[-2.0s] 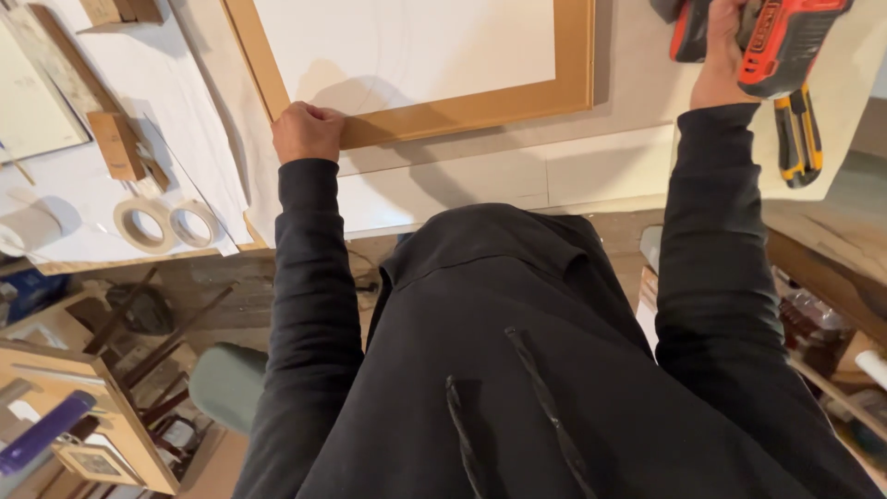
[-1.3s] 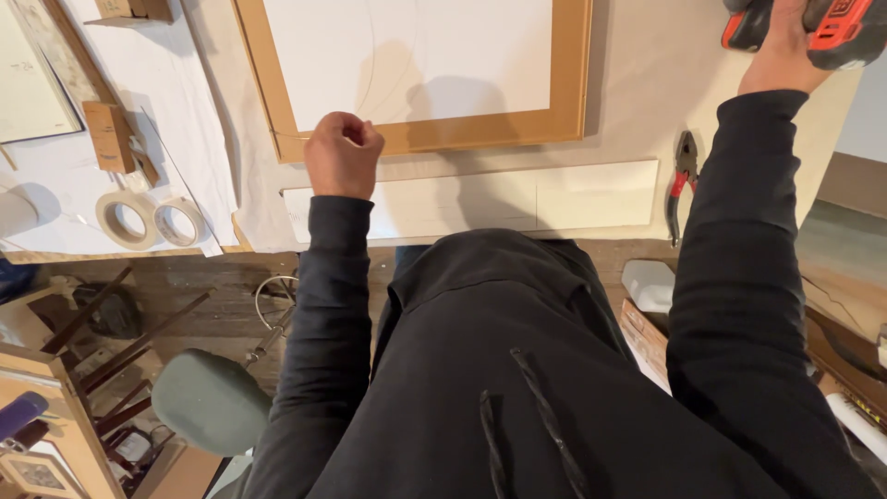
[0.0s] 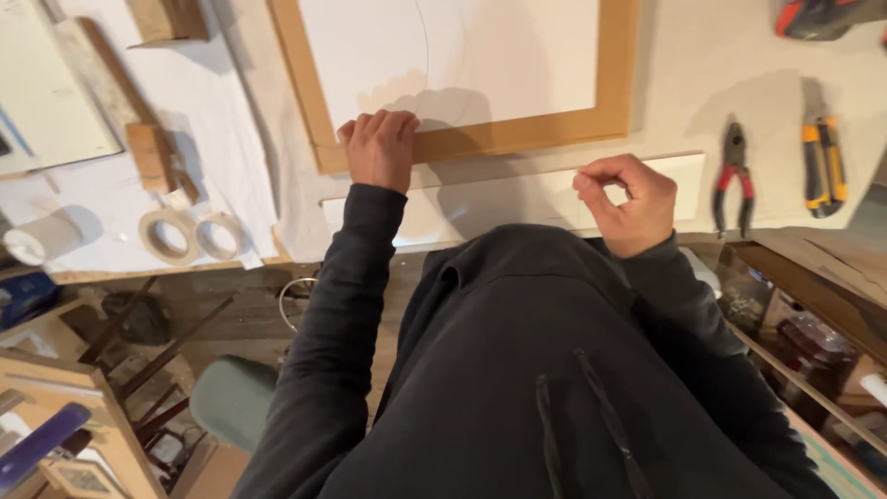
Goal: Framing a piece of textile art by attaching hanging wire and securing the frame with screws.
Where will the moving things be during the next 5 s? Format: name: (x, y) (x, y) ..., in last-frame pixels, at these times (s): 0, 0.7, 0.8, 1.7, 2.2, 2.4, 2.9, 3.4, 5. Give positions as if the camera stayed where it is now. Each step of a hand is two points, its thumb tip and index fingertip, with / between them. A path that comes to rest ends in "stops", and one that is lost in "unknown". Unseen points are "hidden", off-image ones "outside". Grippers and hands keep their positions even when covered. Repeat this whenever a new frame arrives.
thin hanging wire: (423, 76) (450, 120) (451, 121) (442, 111) (440, 109) (439, 109) (437, 126) (438, 116) (459, 93)
small screw: hidden hidden hidden (602, 86) (600, 90) (593, 92) (592, 123) (595, 97) hidden
left hand: (417, 124)/(405, 114) (557, 99)/(573, 75) (556, 97)/(573, 72) (572, 103)/(590, 93) (579, 95)/(585, 89) (579, 98)/(585, 90) (577, 129)/(583, 124) (577, 103)/(582, 96) (586, 83)/(591, 83)
right hand: (581, 178)/(589, 175) (609, 193)/(614, 187) (609, 193)/(615, 188) (616, 84)/(611, 75) (615, 87)/(611, 84) (602, 97)/(609, 94) (601, 124)/(596, 141) (603, 96)/(602, 125) unknown

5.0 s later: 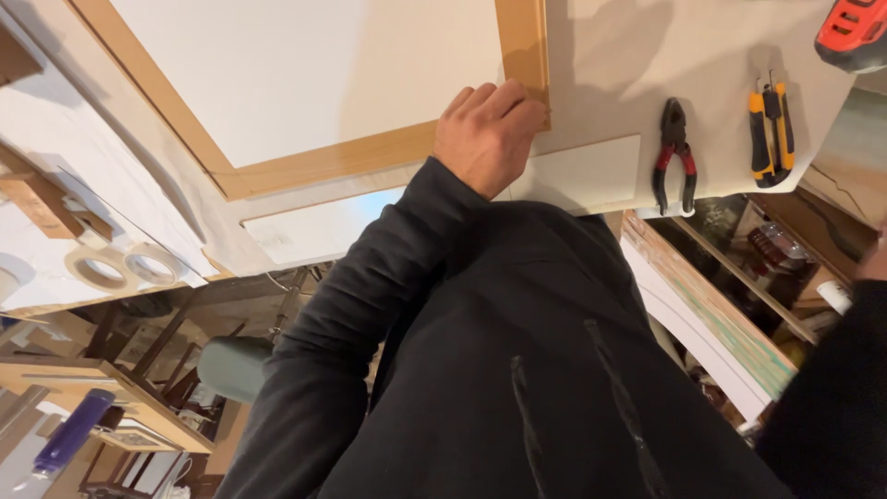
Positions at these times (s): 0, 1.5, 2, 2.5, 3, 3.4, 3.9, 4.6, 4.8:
orange and black cordless drill: (855, 32) (855, 32) (855, 32) (855, 32) (745, 106) (583, 204) (573, 202) (564, 188) (568, 185)
left hand: (528, 121)/(533, 124) (524, 119)/(528, 110) (521, 112)/(524, 110) (526, 109)/(529, 108) (530, 112)/(525, 112) (527, 110)/(525, 109) (524, 112)/(522, 110) (522, 115)/(526, 105) (522, 113)/(526, 102)

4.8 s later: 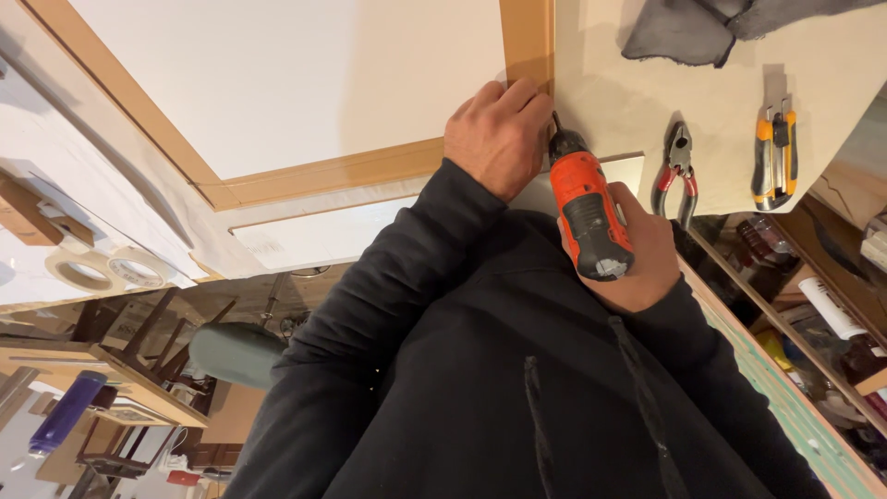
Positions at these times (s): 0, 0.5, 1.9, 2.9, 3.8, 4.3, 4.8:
thin hanging wire: (377, 158) (375, 159) (375, 156) (335, 172) stops
left hand: (534, 120)/(539, 110) (535, 121)/(537, 113) (533, 116)/(538, 111) (528, 111)/(582, 55) (552, 109)/(576, 59) (559, 100)/(573, 67) (563, 88)/(582, 62)
right hand: (563, 225)/(593, 198) (569, 239)/(594, 201) (572, 242)/(595, 197) (573, 234)/(596, 196) stops

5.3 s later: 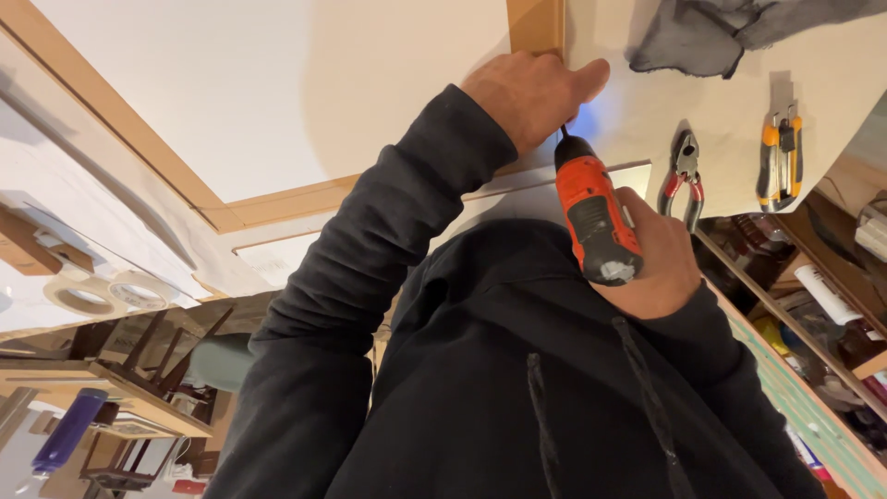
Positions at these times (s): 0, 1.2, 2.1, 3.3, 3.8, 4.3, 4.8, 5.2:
wooden picture frame with textile art: (294, 83) (294, 83) (352, 118) (314, 43) (319, 19) (287, 79) outside outside
orange and black cordless drill: (596, 215) (709, 104) stops
left hand: (566, 104)/(581, 79) (262, 277)/(223, 262) (248, 270)/(192, 247) (247, 264)/(201, 243) (228, 254)/(211, 234) (145, 364)/(92, 333) outside outside
right hand: (582, 244)/(603, 210) (597, 196)/(607, 161) (330, 268)/(327, 224) (432, 238)/(436, 207) (509, 186)/(531, 168) (544, 291)/(561, 243) unknown

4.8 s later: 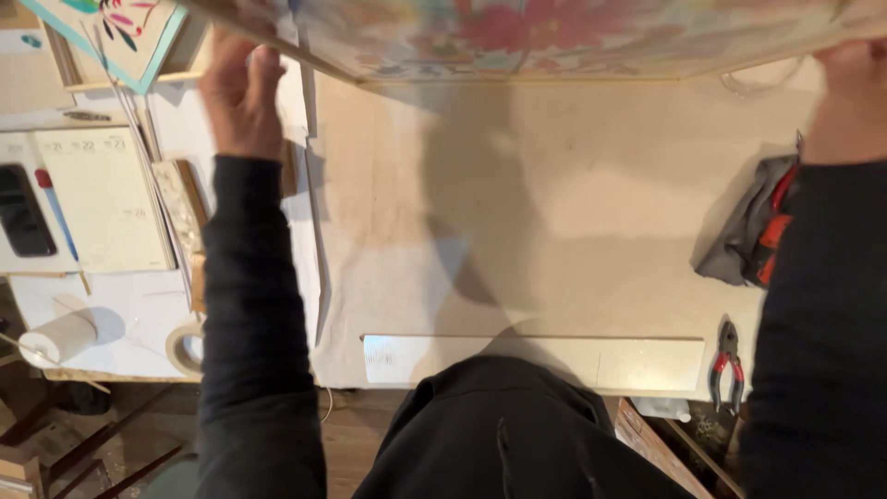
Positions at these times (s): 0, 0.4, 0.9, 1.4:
wooden picture frame with textile art: (534, 25) (522, 54) (503, 151) (504, 150)
left hand: (268, 53)/(282, 41) (320, 83)/(333, 80) (351, 189)/(355, 184) (356, 187)/(357, 182)

